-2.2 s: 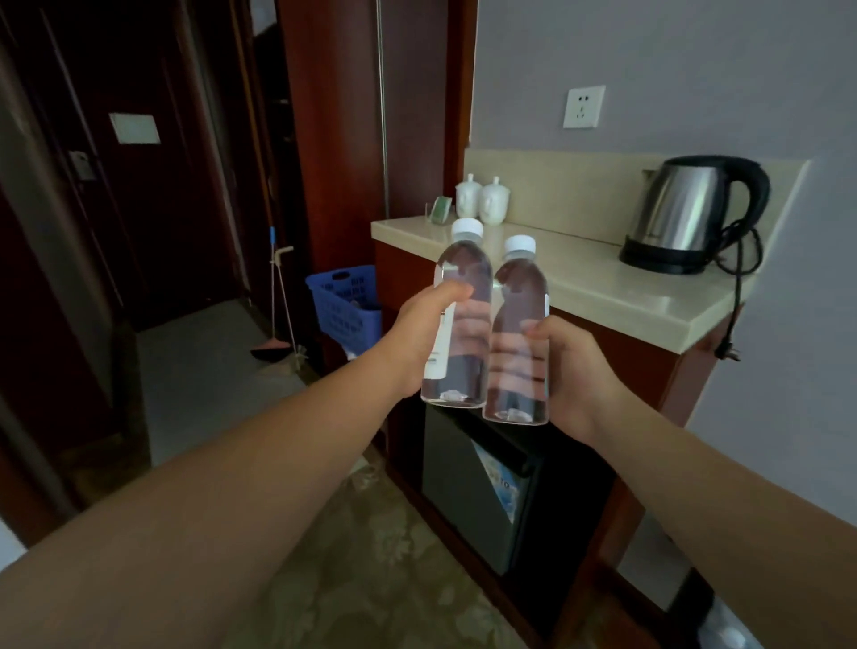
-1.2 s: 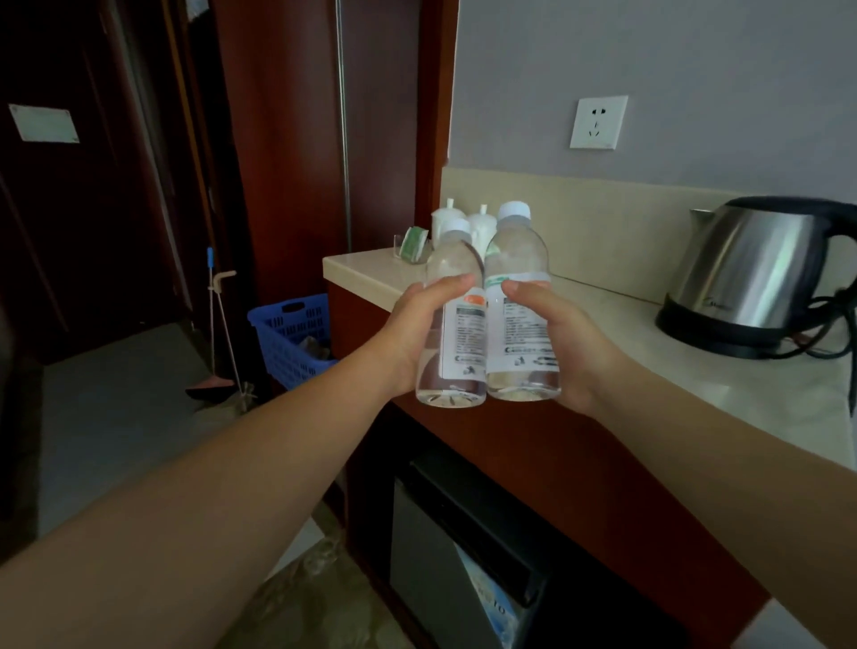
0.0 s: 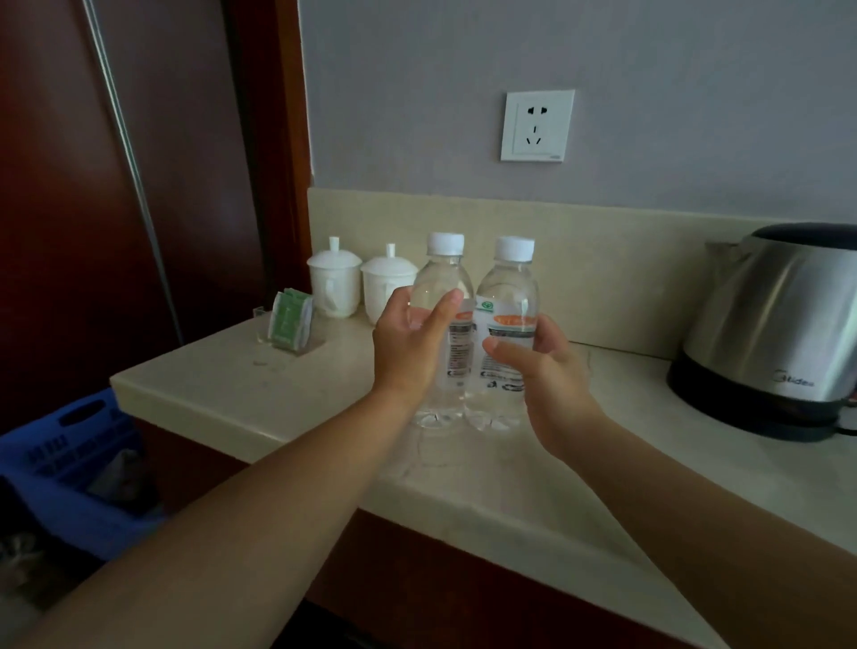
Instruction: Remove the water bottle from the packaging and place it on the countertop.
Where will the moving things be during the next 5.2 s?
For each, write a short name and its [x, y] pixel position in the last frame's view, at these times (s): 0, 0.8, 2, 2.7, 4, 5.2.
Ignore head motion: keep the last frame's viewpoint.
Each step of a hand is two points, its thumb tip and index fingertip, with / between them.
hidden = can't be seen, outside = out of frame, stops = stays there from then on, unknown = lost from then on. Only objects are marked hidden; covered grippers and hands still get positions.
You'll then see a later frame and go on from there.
clear water bottle with white cap: [442, 332] [438, 279] [444, 275] stops
clear water bottle with white cap: [505, 335] [486, 287] [488, 283] stops
left hand: [461, 289]/[443, 297] [457, 276]/[434, 267] [457, 303]/[421, 276] [459, 320]/[433, 303] [466, 324]/[439, 300] [454, 319]/[429, 293]
right hand: [483, 347]/[494, 325] [464, 303]/[476, 283] [471, 315]/[481, 298] [472, 313]/[486, 296] [480, 327]/[498, 297] [478, 331]/[496, 301]

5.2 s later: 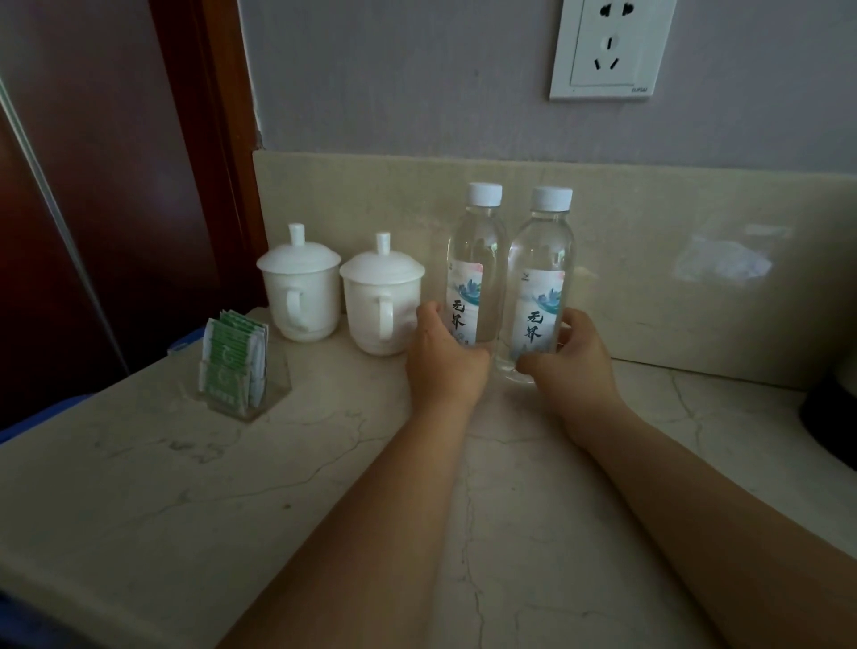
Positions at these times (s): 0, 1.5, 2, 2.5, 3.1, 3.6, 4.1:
left hand: [483, 342]/[443, 303] [501, 407]/[469, 359] [556, 502]/[533, 443] outside unknown
right hand: [517, 357]/[541, 313] [544, 385]/[567, 361] [638, 501]/[681, 472] outside unknown

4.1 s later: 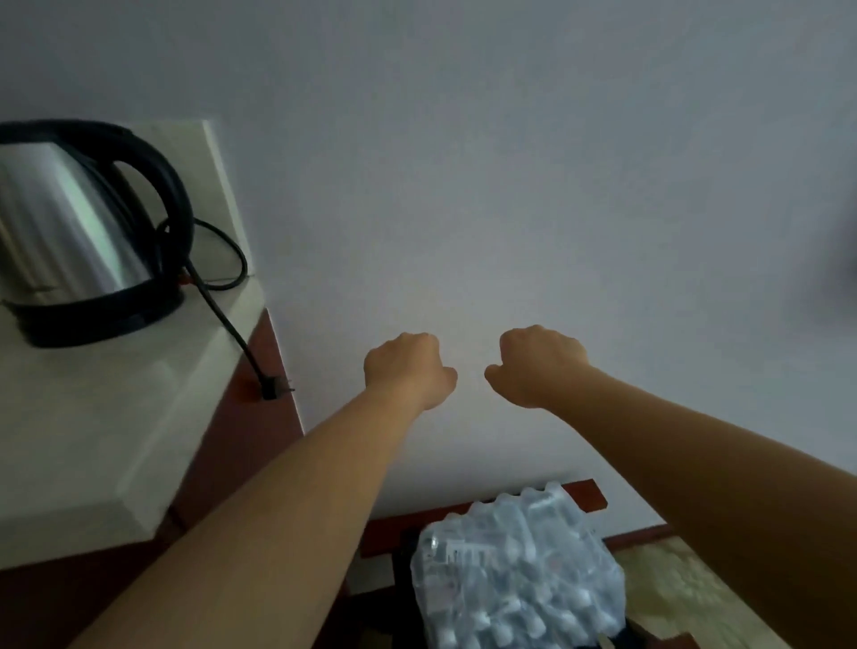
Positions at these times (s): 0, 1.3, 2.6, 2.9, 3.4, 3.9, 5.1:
clear water bottle with white cap: [466, 553] [456, 553] [451, 560] [442, 561] [423, 551] [474, 538] [212, 474]
left hand: [442, 362]/[429, 361] [445, 573]/[438, 533] [447, 579]/[425, 560] [430, 587]/[408, 570] [423, 590]/[398, 585] [456, 601]/[448, 576] [21, 632]/[116, 587]
right hand: [495, 359]/[508, 362] [461, 560]/[459, 544] [460, 568]/[461, 538] [450, 586]/[450, 550] [406, 564]/[418, 572] [456, 571]/[462, 559] outside/[112, 638]

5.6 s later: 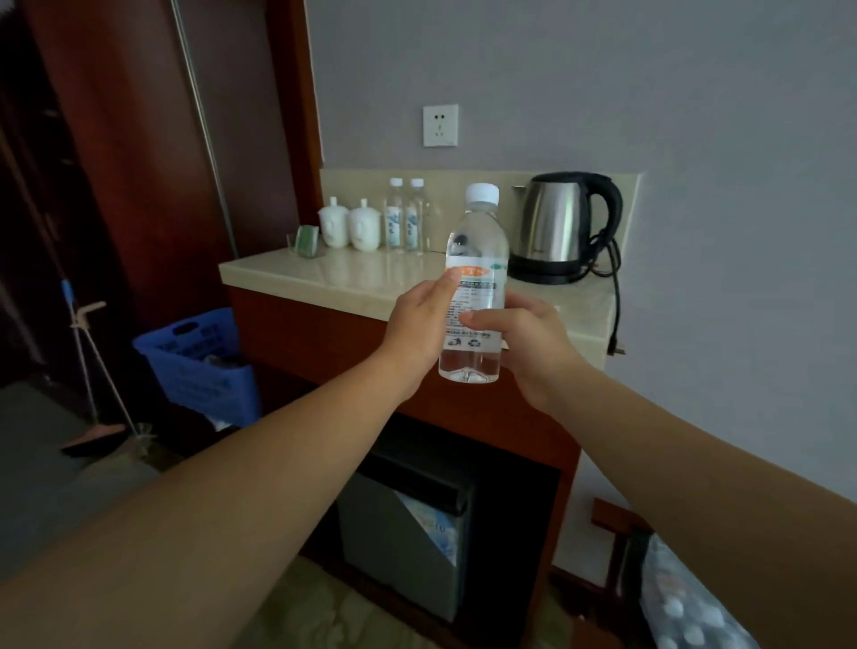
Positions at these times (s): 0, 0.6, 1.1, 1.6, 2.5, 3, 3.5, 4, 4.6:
clear water bottle with white cap: [474, 286] [383, 246] [396, 228] [409, 229] [437, 220] stops
left hand: [454, 268]/[474, 281] [371, 234]/[387, 244] [385, 223]/[397, 227] [403, 227]/[409, 223] [418, 230]/[430, 240] [416, 233]/[427, 243] [421, 237]/[419, 245] [419, 235]/[428, 238] [422, 237]/[429, 242]
right hand: [463, 324]/[461, 294] [377, 279]/[377, 257] [391, 255]/[389, 236] [404, 252]/[407, 232] [433, 242]/[437, 231] [428, 247]/[442, 236] [437, 246]/[446, 240] stops

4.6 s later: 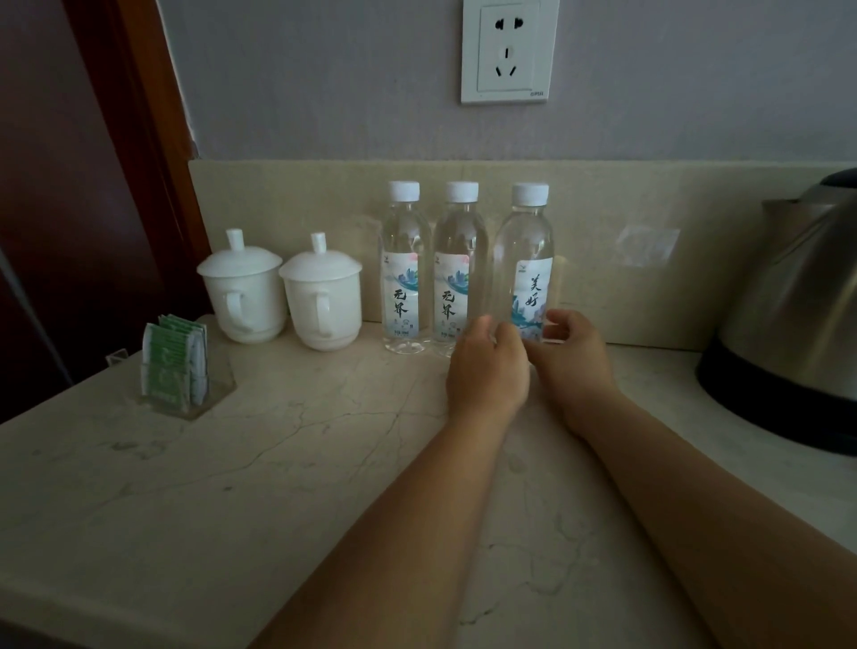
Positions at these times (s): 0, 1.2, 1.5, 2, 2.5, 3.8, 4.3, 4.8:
left hand: [496, 324]/[498, 324] [487, 335]/[484, 322] [529, 367]/[526, 345] [709, 451]/[661, 405] outside outside outside outside
right hand: [509, 337]/[537, 313] [559, 352]/[567, 334] [563, 385]/[566, 365] [788, 458]/[784, 457] outside outside outside outside

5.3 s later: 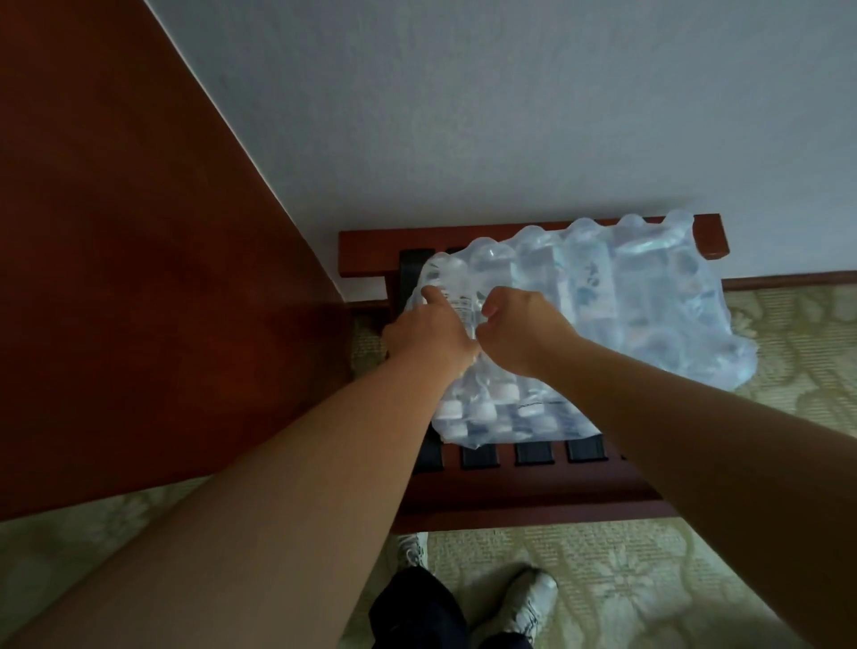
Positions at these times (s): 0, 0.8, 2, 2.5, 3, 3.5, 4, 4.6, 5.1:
clear water bottle with white cap: [459, 310] [450, 319] [443, 306] [476, 272] [707, 235] hidden hidden hidden hidden
left hand: [484, 335]/[423, 276] [482, 333]/[433, 323] [476, 343]/[432, 315] [485, 303]/[468, 255] [432, 206]/[484, 219] unknown
right hand: [485, 320]/[483, 306] [477, 312]/[470, 292] [435, 310]/[442, 267] [465, 297]/[476, 233] [612, 220]/[623, 172] unknown

